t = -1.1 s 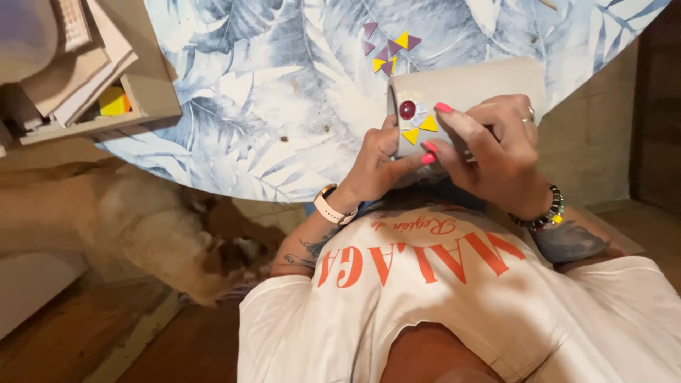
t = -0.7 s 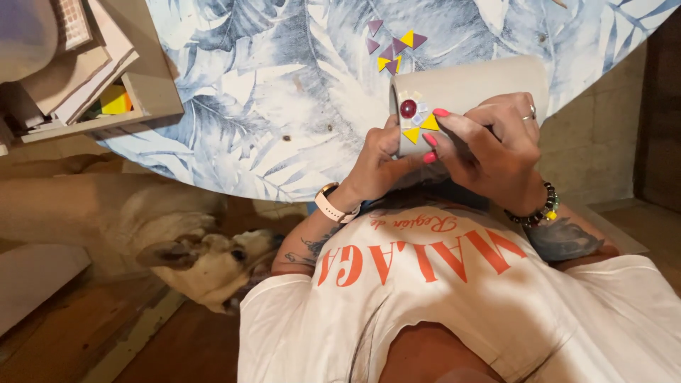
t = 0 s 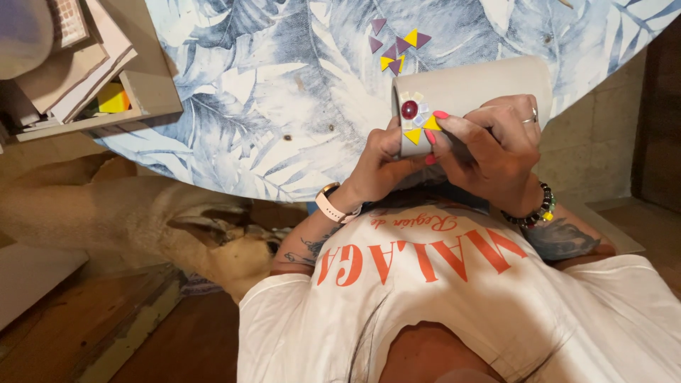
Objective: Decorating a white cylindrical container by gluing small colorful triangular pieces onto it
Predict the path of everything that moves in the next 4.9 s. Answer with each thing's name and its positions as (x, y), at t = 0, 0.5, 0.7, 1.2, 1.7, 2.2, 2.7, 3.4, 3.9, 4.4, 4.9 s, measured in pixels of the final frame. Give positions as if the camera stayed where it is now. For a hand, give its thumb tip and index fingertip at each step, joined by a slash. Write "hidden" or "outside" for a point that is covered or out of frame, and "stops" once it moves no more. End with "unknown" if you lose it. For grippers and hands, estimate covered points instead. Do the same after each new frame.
white cylindrical container: (471, 106) (471, 106) (471, 106) (470, 107) (469, 107) (468, 108) (469, 108) (467, 109) (459, 114) (459, 118) (453, 118)
left hand: (431, 161)/(435, 140) (432, 162)/(434, 142) (433, 162)/(435, 143) (434, 162)/(437, 144) (436, 162)/(439, 140) (434, 164)/(436, 142) (432, 164)/(435, 144) (432, 163)/(435, 143) (426, 165)/(421, 159) (426, 165)/(417, 160) (427, 163)/(426, 155)
right hand: (429, 130)/(442, 122) (427, 130)/(440, 123) (427, 130)/(439, 121) (428, 130)/(437, 122) (432, 140)/(441, 127) (430, 144)/(439, 136) (429, 143)/(438, 135) (431, 139)/(438, 133) (463, 149)/(445, 128) (436, 187)/(421, 132) (428, 173)/(426, 132)

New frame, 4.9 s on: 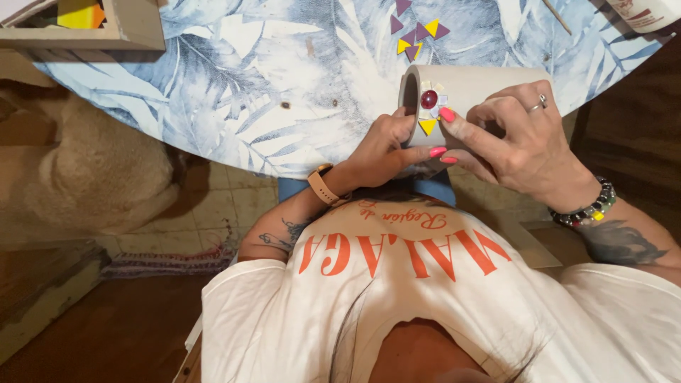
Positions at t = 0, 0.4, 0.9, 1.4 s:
white cylindrical container: (476, 109) (477, 109) (484, 107) (431, 114)
left hand: (439, 151)/(437, 144) (439, 150)/(434, 147) (442, 151)/(450, 128) (393, 118)/(404, 102)
right hand: (443, 158)/(449, 117) (439, 157)/(450, 119) (490, 163)/(536, 56) (463, 149)/(507, 86)

